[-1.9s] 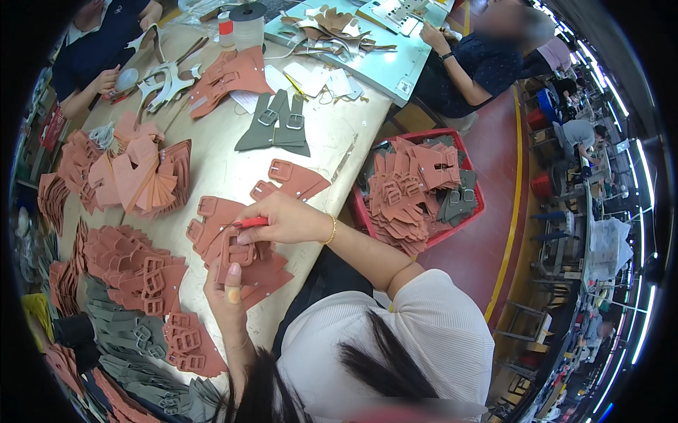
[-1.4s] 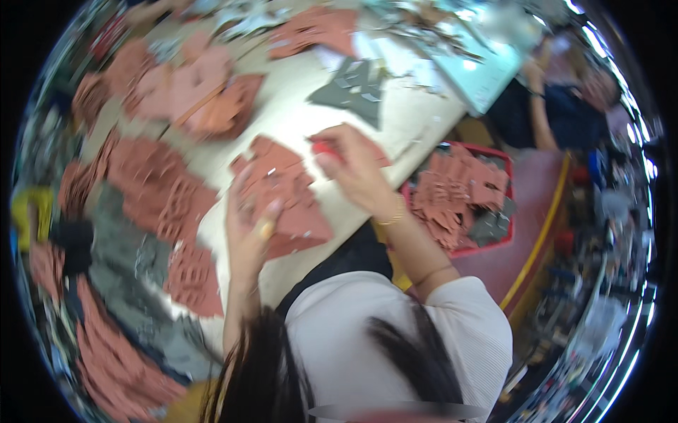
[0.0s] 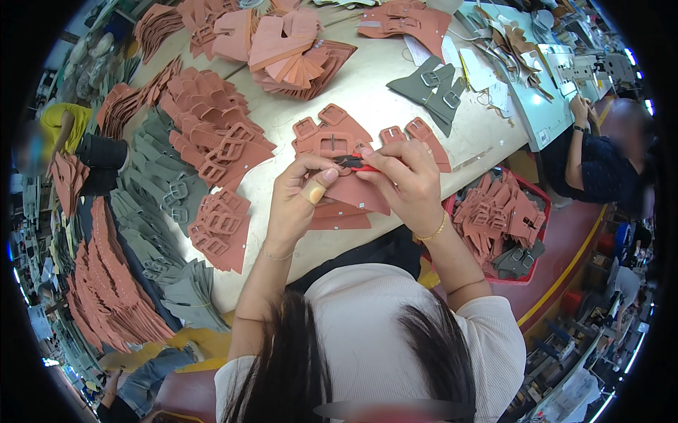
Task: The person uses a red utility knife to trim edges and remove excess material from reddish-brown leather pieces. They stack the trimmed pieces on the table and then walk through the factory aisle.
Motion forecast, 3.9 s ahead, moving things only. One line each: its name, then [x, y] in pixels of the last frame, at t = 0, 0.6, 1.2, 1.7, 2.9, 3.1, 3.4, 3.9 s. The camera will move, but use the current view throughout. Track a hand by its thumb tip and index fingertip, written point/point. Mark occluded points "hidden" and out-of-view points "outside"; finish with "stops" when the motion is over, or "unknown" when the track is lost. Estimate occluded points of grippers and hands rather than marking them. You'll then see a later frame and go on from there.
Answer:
red thread snips: [357, 164] [393, 156] [372, 136] [371, 136] [349, 138] [358, 143] [347, 144] [333, 163]
reddish-brown leather upper with two buckles: [347, 178] [340, 167] [322, 167] [281, 188] [311, 204] [308, 204] [309, 203] [303, 197]
left hand: [330, 171]/[333, 168] [295, 161]/[309, 166] [316, 183]/[302, 146] [263, 178]/[271, 170] [288, 188]/[305, 185] [291, 189]/[309, 186] [292, 195]/[308, 186] [288, 189]/[305, 182]
right hand: [365, 174]/[368, 154] [374, 161]/[378, 162] [344, 144]/[338, 148] [351, 149]/[349, 145] [354, 132]/[331, 132] [367, 130]/[346, 129] [349, 144]/[339, 131] [322, 174]/[329, 156]

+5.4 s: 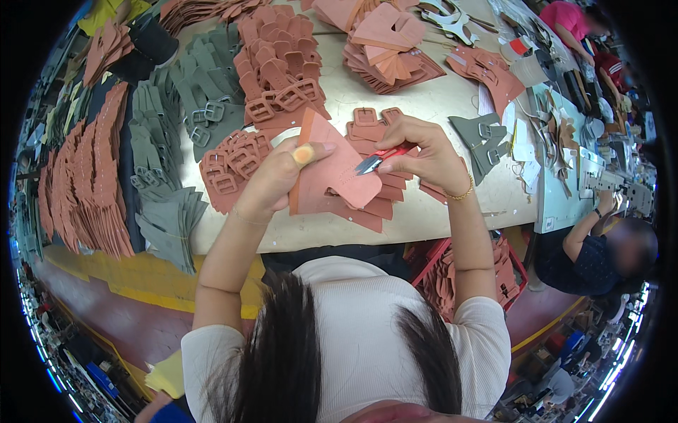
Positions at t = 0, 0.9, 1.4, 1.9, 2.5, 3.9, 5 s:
red thread snips: [382, 158] [392, 160] [389, 161] [400, 155] [384, 158] [473, 189] [375, 150]
reddish-brown leather upper with two buckles: [331, 169] [339, 163] [339, 154] [339, 159] [348, 160] [388, 130] [375, 110]
reddish-brown leather upper with two buckles: [434, 188] [434, 188] [434, 188] [434, 188] [434, 188] [446, 181] [349, 150]
left hand: [326, 142]/[336, 143] [312, 127]/[336, 132] [321, 137]/[341, 130] [327, 147]/[341, 136] [342, 144]/[353, 147] [391, 166]/[398, 129] [321, 124]/[339, 105]
right hand: [380, 168]/[379, 150] [372, 174]/[367, 161] [365, 166]/[366, 162] [379, 163]/[393, 147] [381, 171]/[389, 150] [465, 184]/[470, 189] [371, 160]/[388, 141]

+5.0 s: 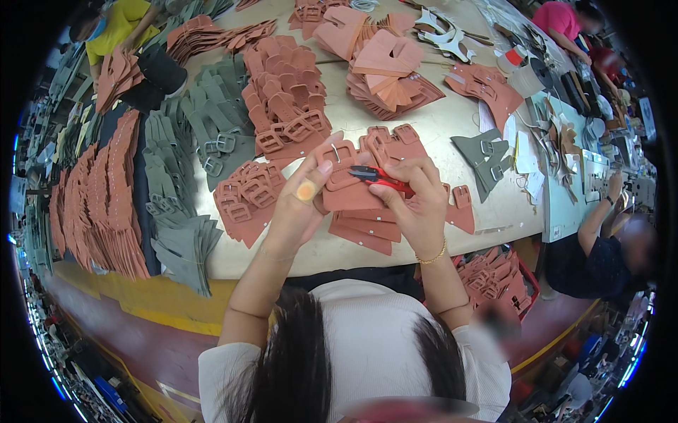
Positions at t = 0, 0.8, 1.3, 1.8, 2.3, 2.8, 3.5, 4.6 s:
red thread snips: [379, 179] [383, 169] [385, 169] [377, 161] [374, 166] [383, 164] [389, 165] [391, 160]
reddish-brown leather upper with two buckles: [355, 182] [362, 184] [360, 194] [352, 194] [351, 196] [351, 193] [355, 209] [342, 179]
left hand: [327, 158]/[343, 137] [343, 176]/[332, 131] [342, 175]/[334, 132] [340, 172]/[337, 140] [337, 165]/[334, 165] [342, 165]/[338, 169] [359, 164]/[353, 172] [347, 186]/[341, 155]
right hand: [376, 188]/[391, 170] [388, 183]/[397, 160] [389, 182]/[396, 159] [384, 179]/[385, 152] [380, 181]/[377, 156] [392, 178]/[391, 153] [396, 175]/[393, 157] [375, 159]/[383, 160]

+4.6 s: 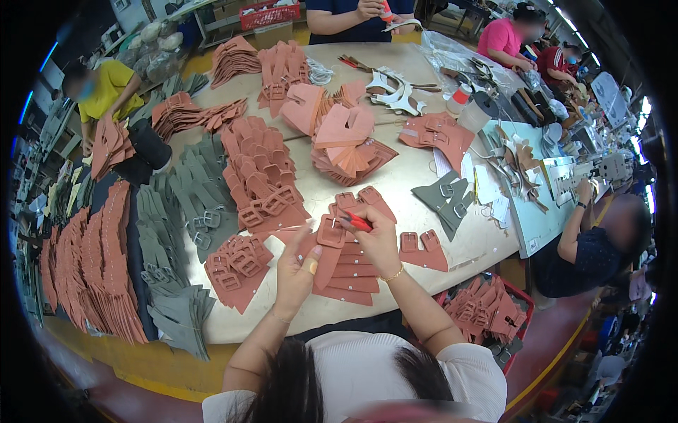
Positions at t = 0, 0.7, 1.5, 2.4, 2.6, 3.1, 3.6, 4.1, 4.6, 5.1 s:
red thread snips: [356, 221] [373, 210] [348, 231] [347, 225] [368, 216] [381, 211] [357, 215] [333, 231] [338, 231] [340, 229]
reddish-brown leather upper with two buckles: [316, 243] [306, 231] [301, 232] [298, 228] [299, 230] [349, 236] [290, 243] [293, 253] [297, 254] [299, 259]
left hand: [321, 249]/[312, 223] [312, 243]/[313, 233] [310, 236]/[312, 235] [323, 241]/[321, 238] [321, 244]/[321, 241] [317, 275]/[285, 220] [277, 238]/[285, 232] [278, 241]/[288, 236] [285, 241]/[296, 239] [289, 242]/[300, 244]
right hand: [342, 223]/[349, 222] [344, 218]/[350, 206] [336, 247]/[347, 221] [346, 231]/[354, 218] [350, 226]/[360, 215] [360, 212]/[357, 216] [355, 224]/[353, 208] [338, 239]/[329, 218] [344, 238]/[335, 219] [344, 239]/[335, 224]

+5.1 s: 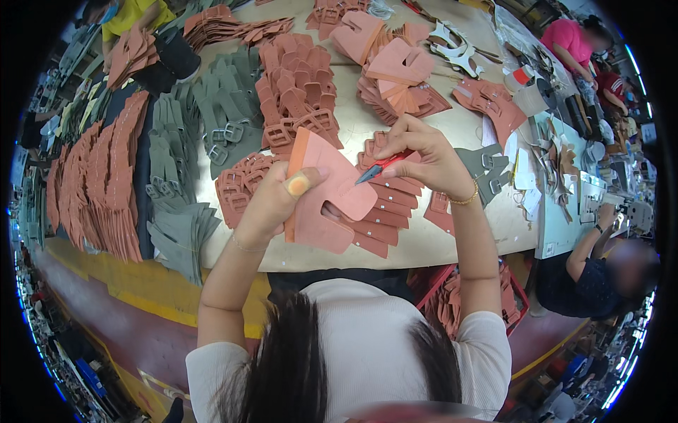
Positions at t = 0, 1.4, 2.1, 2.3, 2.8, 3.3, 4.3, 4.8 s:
red thread snips: [382, 166] [377, 182] [486, 155] [499, 185] [471, 212] [495, 194] [435, 178] [416, 181]
reddish-brown leather upper with two buckles: [326, 190] [338, 170] [399, 112] [408, 145] stops
reddish-brown leather upper with two buckles: [439, 211] [439, 211] [439, 211] [439, 211] [446, 213] [464, 214] [387, 182] [387, 187]
left hand: [322, 168]/[332, 173] [322, 136]/[339, 139] [410, 130]/[402, 105] [421, 170]/[420, 140] [414, 175]/[416, 144] [419, 199]/[418, 161] [372, 170]/[364, 135] [380, 188]/[364, 130]
right hand: [384, 178]/[378, 159] [379, 195]/[373, 169] [483, 162]/[484, 148] [501, 190]/[499, 179] [457, 210]/[470, 209] [477, 194]/[486, 184] [428, 180]/[432, 159] [411, 191]/[426, 170]

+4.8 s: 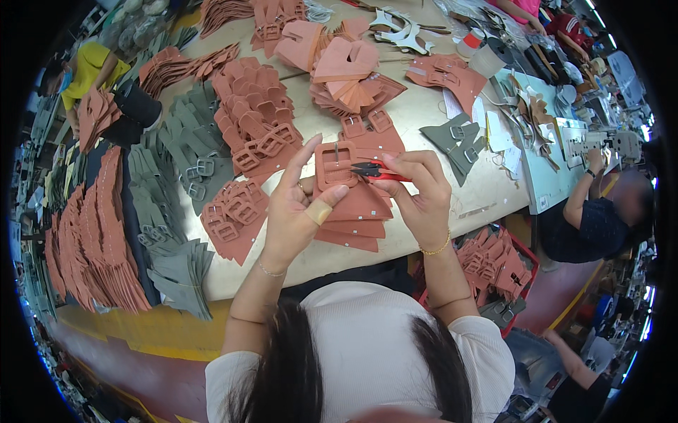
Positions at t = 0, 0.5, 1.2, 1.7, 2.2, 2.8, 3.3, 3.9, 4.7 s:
red thread snips: [379, 171] [369, 178] [399, 166] [465, 164] [396, 158] [372, 172] [373, 173] [383, 178] [444, 224]
reddish-brown leather upper with two buckles: [350, 185] [353, 186] [361, 181] [349, 184] [335, 188] [322, 182] [323, 182] [327, 188] [329, 186]
left hand: [343, 188]/[317, 136] [350, 192]/[323, 139] [352, 191]/[326, 139] [337, 183]/[323, 149] [323, 178]/[330, 150] [338, 182]/[339, 158] [345, 185]/[341, 158] [332, 186]/[335, 167] [331, 187]/[330, 164]
right hand: [377, 182]/[386, 158] [373, 189]/[379, 164] [380, 180]/[392, 158] [428, 147]/[426, 148] [367, 165]/[371, 143] [369, 184]/[380, 159] [369, 185]/[380, 161] [373, 187]/[385, 165] [398, 202]/[403, 199]

